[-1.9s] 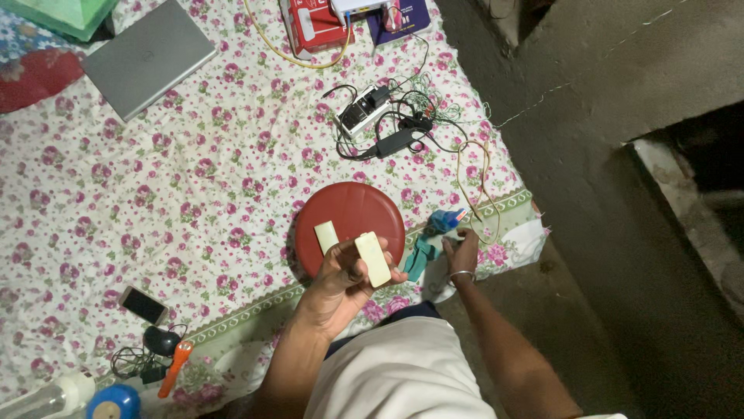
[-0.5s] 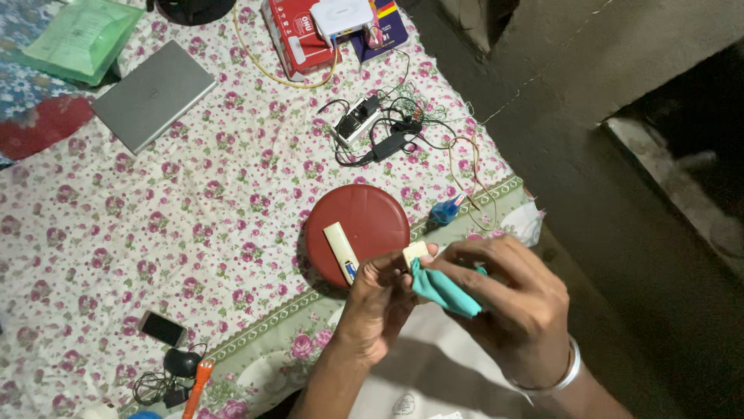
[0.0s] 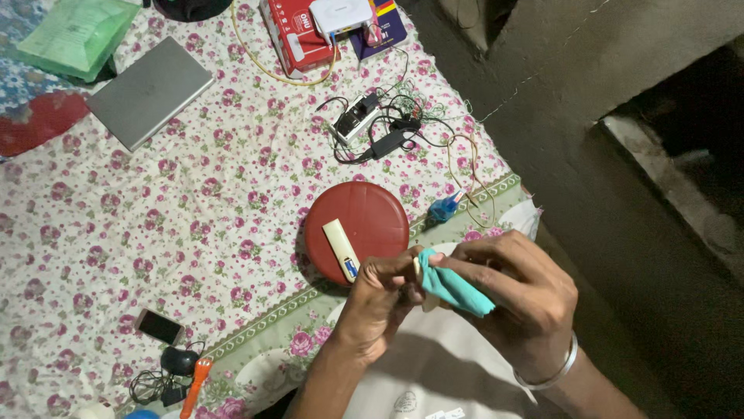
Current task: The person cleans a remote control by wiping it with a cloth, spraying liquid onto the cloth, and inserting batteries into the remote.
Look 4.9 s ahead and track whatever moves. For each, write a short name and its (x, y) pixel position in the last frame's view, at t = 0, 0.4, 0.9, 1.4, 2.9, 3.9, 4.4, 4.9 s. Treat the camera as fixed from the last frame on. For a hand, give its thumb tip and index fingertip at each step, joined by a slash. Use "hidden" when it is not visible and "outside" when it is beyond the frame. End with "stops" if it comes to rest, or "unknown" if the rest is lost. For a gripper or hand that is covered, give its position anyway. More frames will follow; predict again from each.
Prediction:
cream battery cover: (423, 283) (431, 275) (436, 297) (436, 297) (422, 262) (426, 264) (444, 289) (417, 286)
teal cloth: (453, 286) (451, 306) (460, 286) (475, 275) (447, 312) (467, 317) (493, 293) (515, 257)
left hand: (404, 286)/(427, 267) (419, 290)/(435, 281) (424, 279)/(440, 270) (426, 299)/(443, 276) (404, 285)/(428, 258) (419, 282)/(419, 275) (424, 300)/(429, 287) (408, 290)/(406, 287)
right hand: (436, 292)/(440, 255) (432, 297)/(440, 261) (431, 300)/(438, 257) (460, 288)/(460, 248) (428, 305)/(432, 265) (445, 287)/(463, 264) (458, 299)/(468, 253) (521, 248)/(525, 226)

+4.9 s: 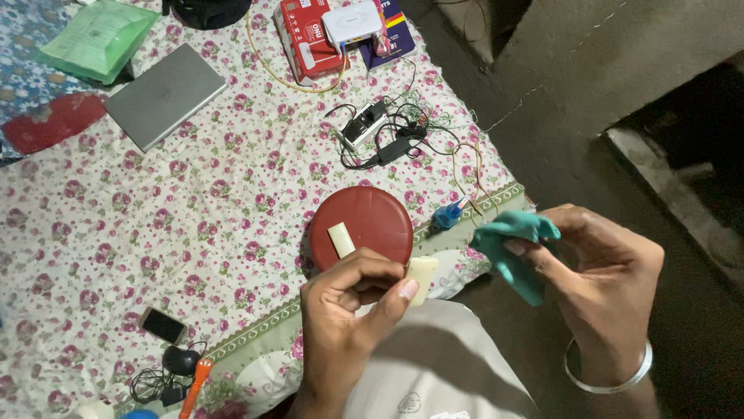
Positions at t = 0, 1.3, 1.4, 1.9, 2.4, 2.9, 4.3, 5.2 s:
cream battery cover: (420, 280) hidden hidden (394, 263) (414, 272) (413, 278) (419, 302) (415, 292)
teal cloth: (514, 249) (440, 295) (448, 285) (442, 238) (447, 240) (419, 296) (414, 290) (413, 277)
left hand: (411, 284)/(409, 282) (409, 287)/(407, 279) (417, 291)/(413, 284) (395, 279)/(399, 275) (391, 283)/(383, 282) (405, 280)/(400, 279) (401, 285)/(391, 283) (392, 277)/(391, 279)
right hand: (519, 244)/(524, 223) (455, 278)/(453, 263) (449, 255)/(457, 257) (476, 229)/(471, 237) (459, 265)/(461, 241) (420, 295)/(420, 283) (413, 277)/(414, 281) (402, 270)/(403, 279)

